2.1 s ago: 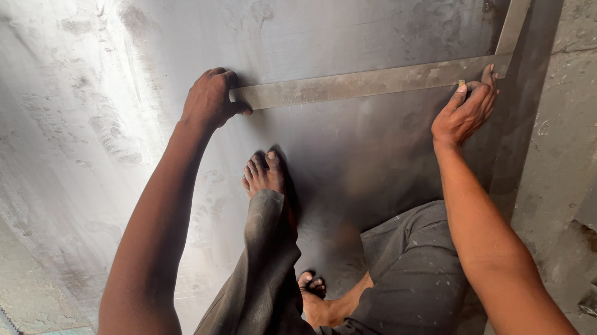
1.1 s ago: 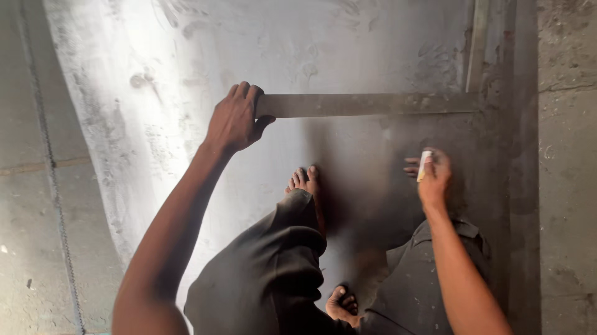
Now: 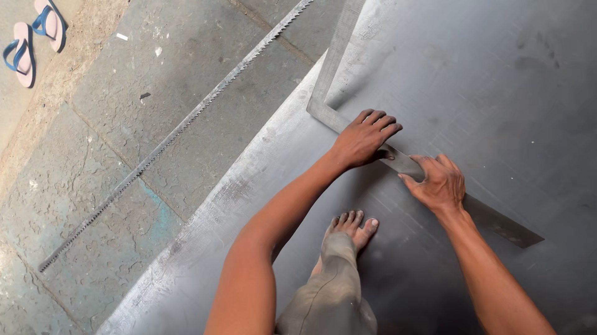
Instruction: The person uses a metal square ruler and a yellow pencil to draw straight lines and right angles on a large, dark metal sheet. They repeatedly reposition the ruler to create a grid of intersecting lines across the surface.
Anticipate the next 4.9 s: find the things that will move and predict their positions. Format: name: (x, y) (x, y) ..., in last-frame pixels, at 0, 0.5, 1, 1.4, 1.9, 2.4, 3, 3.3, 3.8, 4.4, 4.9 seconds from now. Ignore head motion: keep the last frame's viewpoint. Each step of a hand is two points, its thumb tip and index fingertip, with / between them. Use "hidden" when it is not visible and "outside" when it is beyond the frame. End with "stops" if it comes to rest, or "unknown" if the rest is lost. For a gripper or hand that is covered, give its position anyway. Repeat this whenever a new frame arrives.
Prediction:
L-shaped metal square ruler: (396, 161) (396, 136) (396, 135) (408, 144) (391, 139) (377, 139) (374, 140) (375, 140) (394, 140) (401, 138) (387, 138)
short yellow pencil: hidden hidden hidden (535, 241) (517, 241) (500, 244) (470, 239) (467, 240) (514, 235) (523, 231) (491, 210)
left hand: (391, 155)/(394, 130) (380, 136)/(383, 118) (381, 123)/(383, 119) (375, 118)/(381, 114) (368, 135)/(370, 123) (356, 135)/(363, 120) (353, 137)/(363, 116) (355, 139)/(365, 119) (369, 116)/(371, 116) (381, 102)/(386, 108) (366, 137)/(369, 121)
right hand: (402, 177)/(414, 158) (400, 162)/(419, 145) (411, 161)/(427, 138) (503, 227)/(533, 224) (498, 222)/(509, 220) (499, 248)/(503, 241) (464, 239)/(473, 234) (463, 242)/(471, 236) (501, 228)/(512, 227) (505, 219)/(520, 219) (438, 203)/(441, 196)

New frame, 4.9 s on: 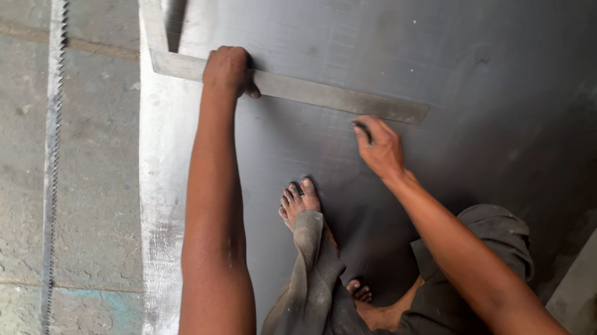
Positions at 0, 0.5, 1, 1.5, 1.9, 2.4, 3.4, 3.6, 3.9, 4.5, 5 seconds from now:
L-shaped metal square ruler: (278, 86) (274, 92) (271, 91) (268, 91) (268, 91) (267, 92) (347, 38) (344, 77) (344, 96) (345, 103) (335, 104)
short yellow pencil: (408, 102) (370, 101) (367, 127) (365, 127) (356, 123) (355, 122) (454, 111) (489, 107) (463, 113) (466, 111) (464, 132)
left hand: (257, 97)/(249, 78) (249, 101)/(242, 78) (244, 96)/(240, 81) (242, 96)/(238, 76) (244, 97)/(238, 81) (245, 100)/(238, 77) (396, 55)/(388, 27) (387, 86)/(380, 94) (331, 99)/(317, 88) (278, 103)/(268, 78) (280, 105)/(279, 76)
right hand: (359, 127)/(359, 118) (367, 107)/(369, 98) (360, 127)/(364, 119) (361, 129)/(364, 124) (359, 126)/(362, 128) (364, 128)/(361, 125) (457, 95)/(438, 83) (465, 110)/(469, 95) (442, 116)/(454, 105) (440, 117)/(455, 107) (446, 129)/(460, 119)

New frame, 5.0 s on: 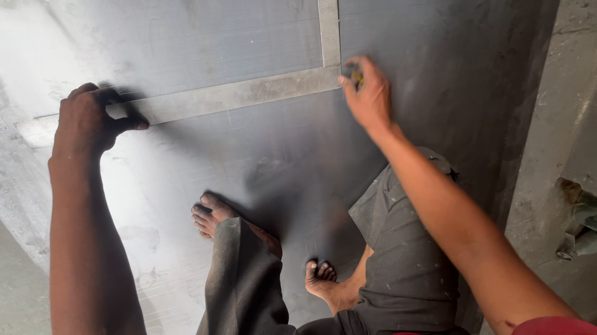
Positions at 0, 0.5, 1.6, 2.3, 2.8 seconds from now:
short yellow pencil: (356, 78) (335, 118) hidden (312, 158) (308, 158)
right hand: (337, 82)/(347, 66) (324, 115)/(333, 86) outside/(351, 281) (303, 167)/(314, 119) (303, 167)/(314, 121)

